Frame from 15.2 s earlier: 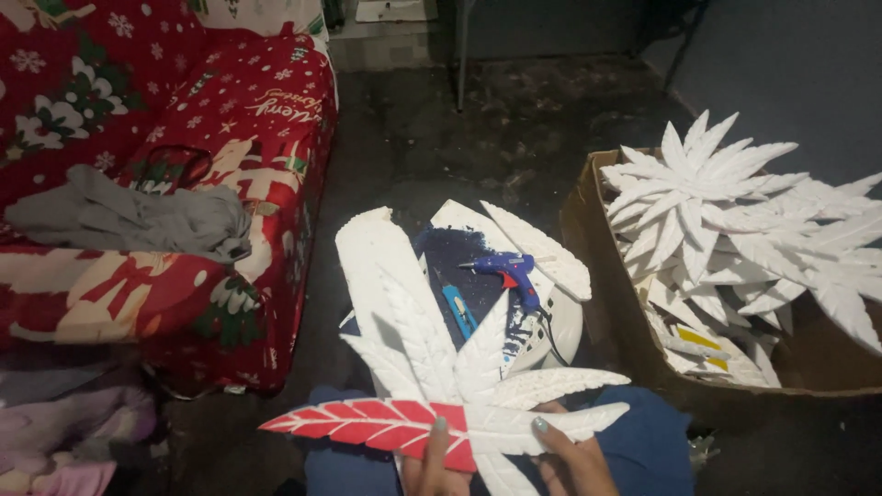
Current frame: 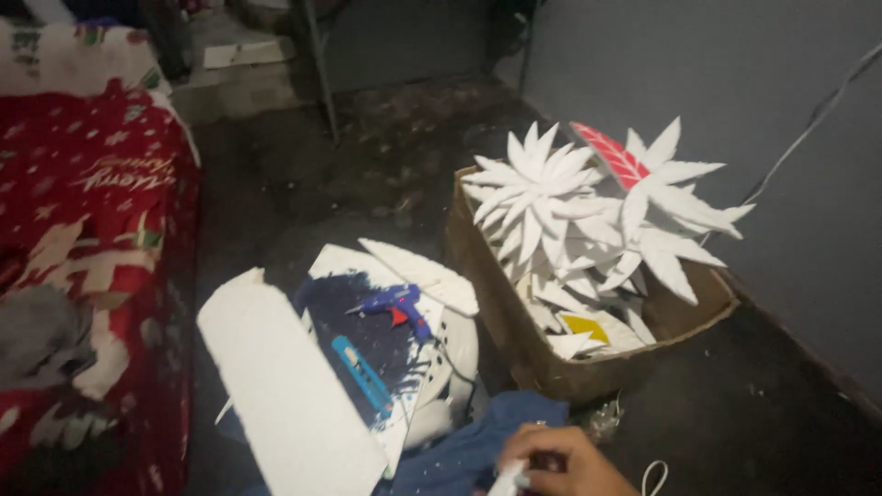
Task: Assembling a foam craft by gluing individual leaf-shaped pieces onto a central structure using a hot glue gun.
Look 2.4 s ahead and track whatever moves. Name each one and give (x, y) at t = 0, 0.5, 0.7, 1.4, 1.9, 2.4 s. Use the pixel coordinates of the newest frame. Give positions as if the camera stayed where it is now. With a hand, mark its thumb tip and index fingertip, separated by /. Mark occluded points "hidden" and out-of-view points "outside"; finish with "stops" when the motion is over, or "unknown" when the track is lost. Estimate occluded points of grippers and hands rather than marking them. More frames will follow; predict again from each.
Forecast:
small pointed white foam leaf: (509, 479) (461, 483) (443, 484) (378, 488) (362, 494) outside
triangular white foam leaf piece: hidden hidden (584, 298) outside (443, 483) (465, 462)
right hand: (525, 469)/(506, 452) (587, 330)/(582, 327) (618, 310)/(613, 298) outside outside/(454, 456) outside/(466, 460)

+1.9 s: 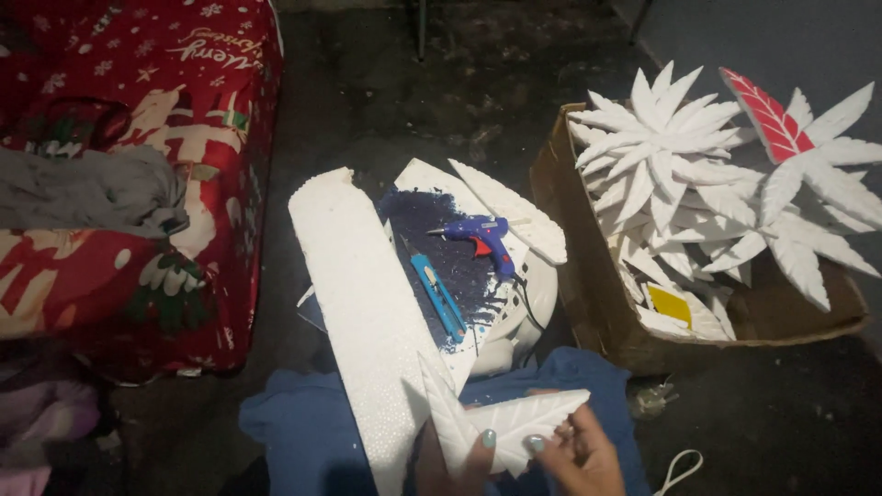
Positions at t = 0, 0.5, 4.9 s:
triangular white foam leaf piece: (524, 422) (546, 408) (426, 327)
long white foam leaf with yellow patch: (678, 309) (678, 309) (556, 375)
right hand: (538, 451)/(536, 400) (544, 441)/(546, 406) (549, 427)/(542, 413)

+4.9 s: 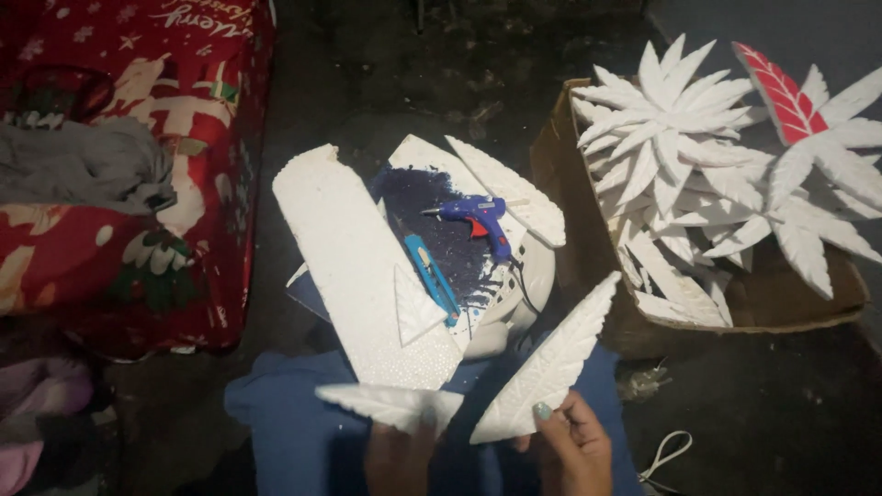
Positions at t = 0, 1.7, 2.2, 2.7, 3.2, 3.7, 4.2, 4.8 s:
small pointed white foam leaf: hidden hidden hidden (359, 394) (378, 374) (357, 251) (359, 237) (405, 236)
long white foam leaf with yellow patch: (551, 365) hidden hidden (476, 359) (488, 350) (469, 316) (407, 255) (343, 291)
right hand: (543, 416)/(536, 401) (551, 406)/(541, 388) (697, 261)/(695, 256) (693, 251)/(695, 236) (490, 384)/(496, 358) (481, 345)/(487, 321) (443, 277)/(430, 257) (396, 277)/(410, 223)

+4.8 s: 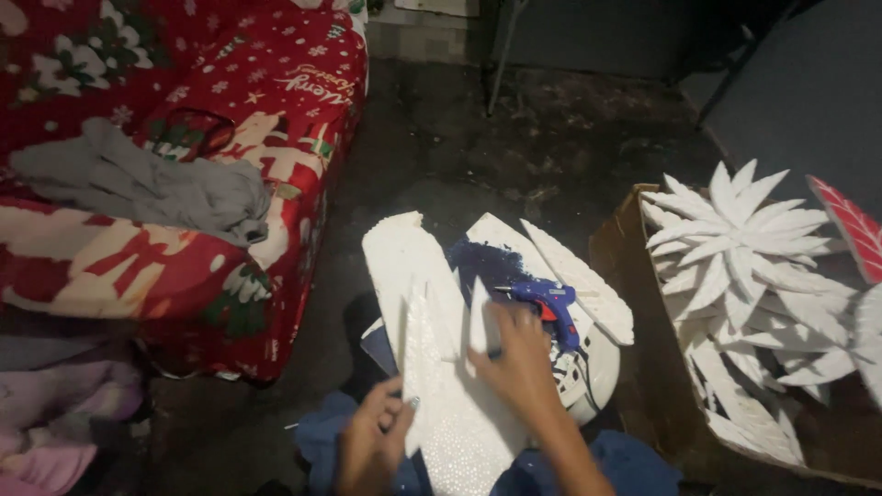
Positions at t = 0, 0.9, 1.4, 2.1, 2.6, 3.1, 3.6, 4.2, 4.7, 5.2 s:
small pointed white foam leaf: (481, 317) (459, 292) stops
long white foam leaf with yellow patch: (416, 361) (419, 386) (455, 387) (465, 397) (438, 395) (436, 394) (438, 398) (437, 396) (440, 399) (430, 398)
light blue utility knife: hidden (533, 353) (555, 436) (537, 450) (505, 430) (504, 413) (504, 415) (508, 429) (511, 437) (536, 366)
left hand: (410, 416)/(406, 383) (454, 423)/(437, 402) (487, 434)/(464, 404) (489, 416)/(495, 380) (468, 416)/(476, 383) stops
right hand: (470, 356)/(489, 305) (545, 386)/(549, 357) (569, 455)/(547, 440) (545, 487)/(543, 460) (529, 484)/(521, 430) (531, 474)/(521, 416) (532, 480)/(520, 418) outside/(527, 433) outside/(530, 441) (554, 419)/(553, 366)

